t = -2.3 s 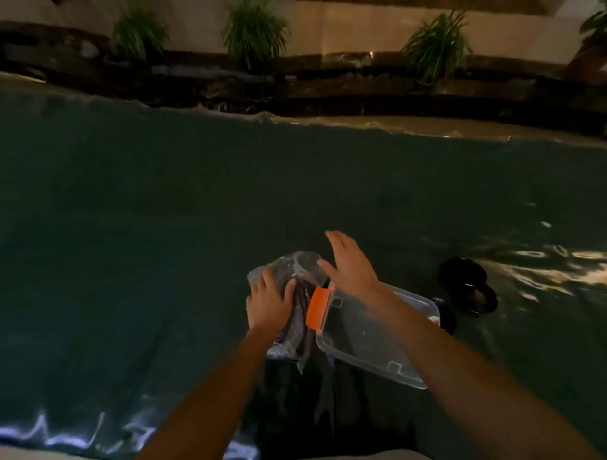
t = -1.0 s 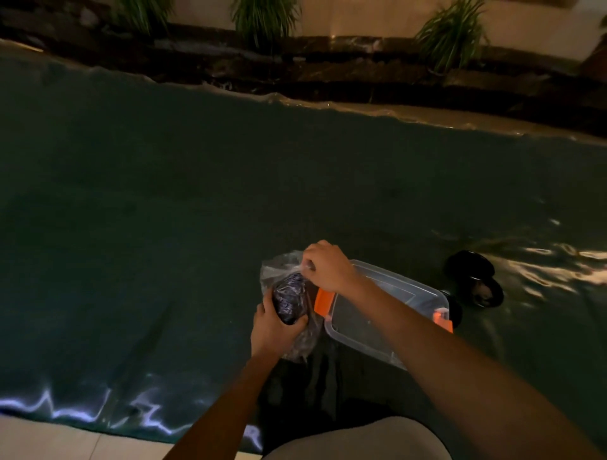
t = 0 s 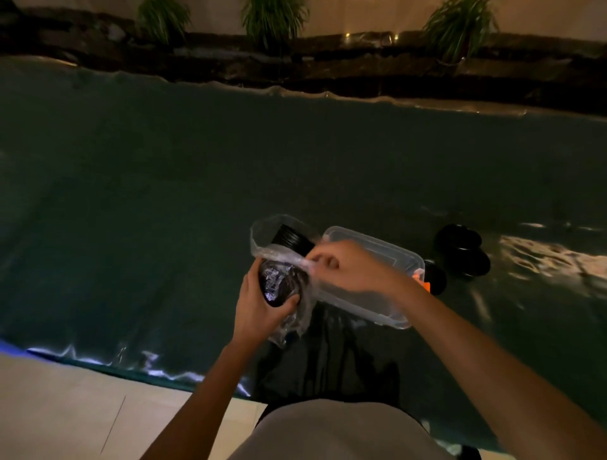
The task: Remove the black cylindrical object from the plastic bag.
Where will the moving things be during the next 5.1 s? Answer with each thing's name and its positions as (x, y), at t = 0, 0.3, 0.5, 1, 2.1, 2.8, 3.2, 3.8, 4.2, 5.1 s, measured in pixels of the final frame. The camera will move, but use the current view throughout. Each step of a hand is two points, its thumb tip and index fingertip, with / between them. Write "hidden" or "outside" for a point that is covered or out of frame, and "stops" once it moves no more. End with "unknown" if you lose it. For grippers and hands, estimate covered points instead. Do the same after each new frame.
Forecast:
clear plastic bag: (283, 280) (309, 291) (317, 290) (319, 301) (325, 297) (364, 283) (372, 279) (381, 265) (360, 261) (388, 243)
black cylindrical stack of lids: (284, 268) (304, 278) (312, 282) (320, 284) (327, 276) (362, 273) (371, 274) (383, 274) (367, 281) (383, 260)
left hand: (297, 297)/(261, 258) (315, 311)/(278, 263) (322, 314)/(288, 268) (327, 315)/(298, 262) (334, 299)/(311, 251) (361, 247)/(349, 226) (342, 221)/(356, 213) (373, 184)/(394, 194) (329, 178)/(359, 191) (368, 153)/(407, 172)
right hand: (309, 266)/(304, 264) (322, 243)/(316, 233) (338, 247)/(336, 230) (329, 261)/(329, 258) (326, 269)/(330, 249) (385, 265)/(376, 255) (405, 269)/(386, 263) (415, 272)/(389, 259) (412, 272)/(383, 263) (407, 270)/(378, 262)

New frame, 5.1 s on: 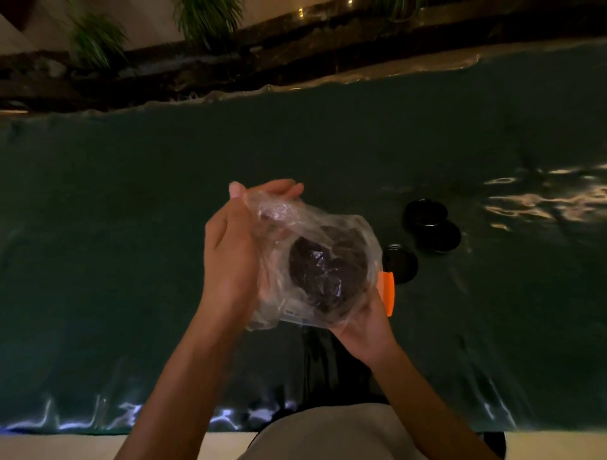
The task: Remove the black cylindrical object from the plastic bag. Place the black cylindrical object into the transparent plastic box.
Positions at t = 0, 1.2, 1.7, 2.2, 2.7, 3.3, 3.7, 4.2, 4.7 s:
clear plastic bag: (308, 263) (252, 251) (206, 263) (216, 283) (223, 296) stops
black cylindrical stack of lids: (329, 268) (329, 266) (345, 260) (345, 263) (336, 268) (335, 277) (324, 284) (320, 290) (310, 290)
left hand: (236, 180)/(293, 189) (163, 182)/(193, 177) (152, 242)/(165, 239) unknown
right hand: (351, 276)/(328, 269) (357, 271)/(337, 267) (374, 265)/(349, 261) (372, 268)/(347, 263) (364, 270)/(343, 266) (358, 268)/(350, 264) (336, 266)/(340, 265) (331, 279)/(333, 271) (326, 285)/(328, 274)

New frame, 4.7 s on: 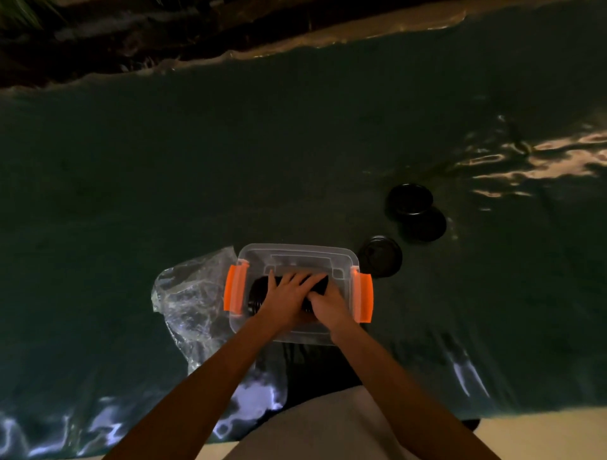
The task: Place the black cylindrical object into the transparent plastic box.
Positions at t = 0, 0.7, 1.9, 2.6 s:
black cup lid: (380, 256) (378, 254) (416, 191) (418, 216)
black cup lid: (410, 201) (410, 201) (415, 199) (417, 220)
left hand: (317, 314)/(322, 270) (323, 314)/(325, 268) (333, 297)/(328, 257) (339, 293)/(336, 262)
right hand: (306, 290)/(308, 276) (357, 274)/(374, 241) (397, 206)/(420, 174) (397, 228)/(422, 202)

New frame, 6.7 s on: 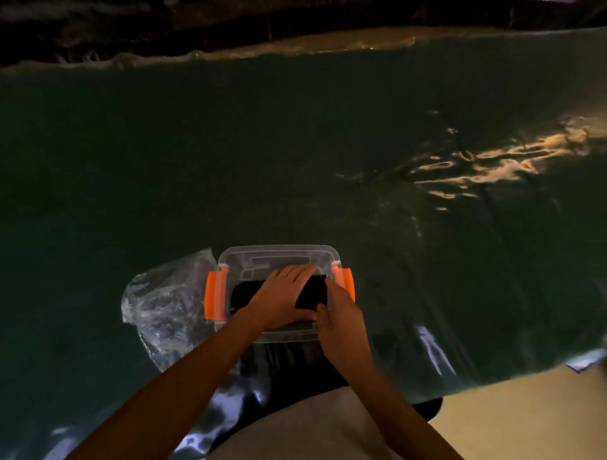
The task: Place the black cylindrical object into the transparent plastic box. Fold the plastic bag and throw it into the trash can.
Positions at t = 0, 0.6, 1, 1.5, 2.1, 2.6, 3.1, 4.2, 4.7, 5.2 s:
clear plastic bag: (171, 305) (171, 305) (169, 329) (173, 325) (131, 331) (153, 365) (251, 397) (440, 443) outside outside
left hand: (314, 304)/(312, 264) (98, 369)/(107, 357) (147, 342)/(159, 355) (146, 321)/(160, 337) (104, 337)/(111, 341) (97, 361)/(119, 366) (196, 382)/(197, 395) (335, 410)/(365, 422) (353, 431)/outside outside
right hand: (321, 301)/(321, 276) (243, 360)/(232, 360) (207, 357)/(214, 322) (201, 315)/(218, 306) (172, 325)/(170, 321) (223, 356)/(203, 348) (307, 386)/(295, 363) (495, 430)/(498, 434) (511, 448)/outside outside/(427, 450)

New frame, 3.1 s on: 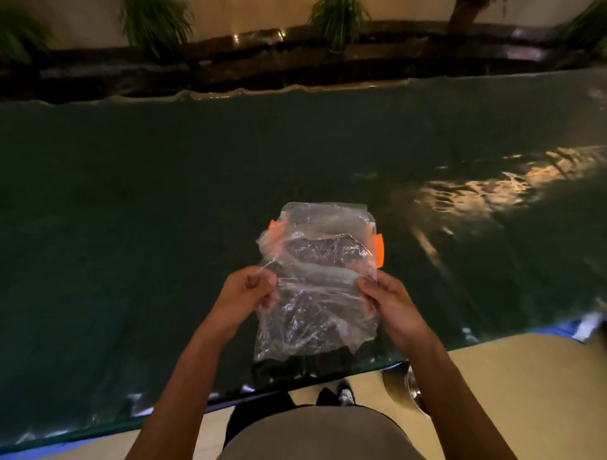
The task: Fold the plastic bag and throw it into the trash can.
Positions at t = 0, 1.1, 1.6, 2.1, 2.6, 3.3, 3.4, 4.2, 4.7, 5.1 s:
clear plastic bag: (318, 283) (460, 302) (471, 337) (493, 368) (460, 319) (449, 312) (451, 310) (473, 330) (486, 321) (472, 313)
left hand: (275, 278)/(277, 285) (380, 289)/(403, 284) (393, 303)/(409, 312) (428, 305)/(445, 316) (387, 267)/(414, 272) (426, 301)/(417, 291) (421, 299)/(415, 288) (420, 306)/(441, 315) (422, 273)/(430, 270) (456, 306)/(453, 306)
right hand: (356, 281)/(345, 267) (497, 305)/(498, 294) (511, 320)/(538, 328) (473, 327)/(449, 316) (457, 311)/(449, 299) (452, 298)/(450, 294) (458, 297)/(458, 294) (508, 295)/(500, 301) (472, 317)/(471, 306) (455, 304)/(463, 295)

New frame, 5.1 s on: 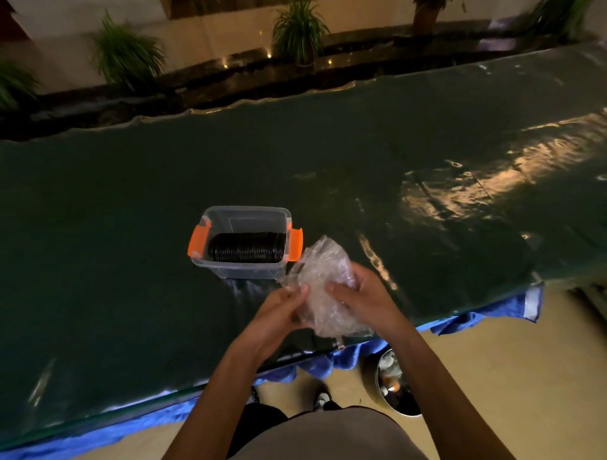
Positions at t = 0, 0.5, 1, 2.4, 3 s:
clear plastic bag: (327, 288) (326, 301) (331, 305) (417, 381) (416, 384)
left hand: (310, 283)/(322, 285) (304, 292)/(315, 280) (292, 304)/(319, 300) (399, 363)/(414, 368) (389, 387)/(389, 387)
right hand: (324, 283)/(326, 273) (337, 297)/(331, 294) (348, 303)/(344, 285) (418, 395)/(416, 385) (402, 392)/(409, 384)

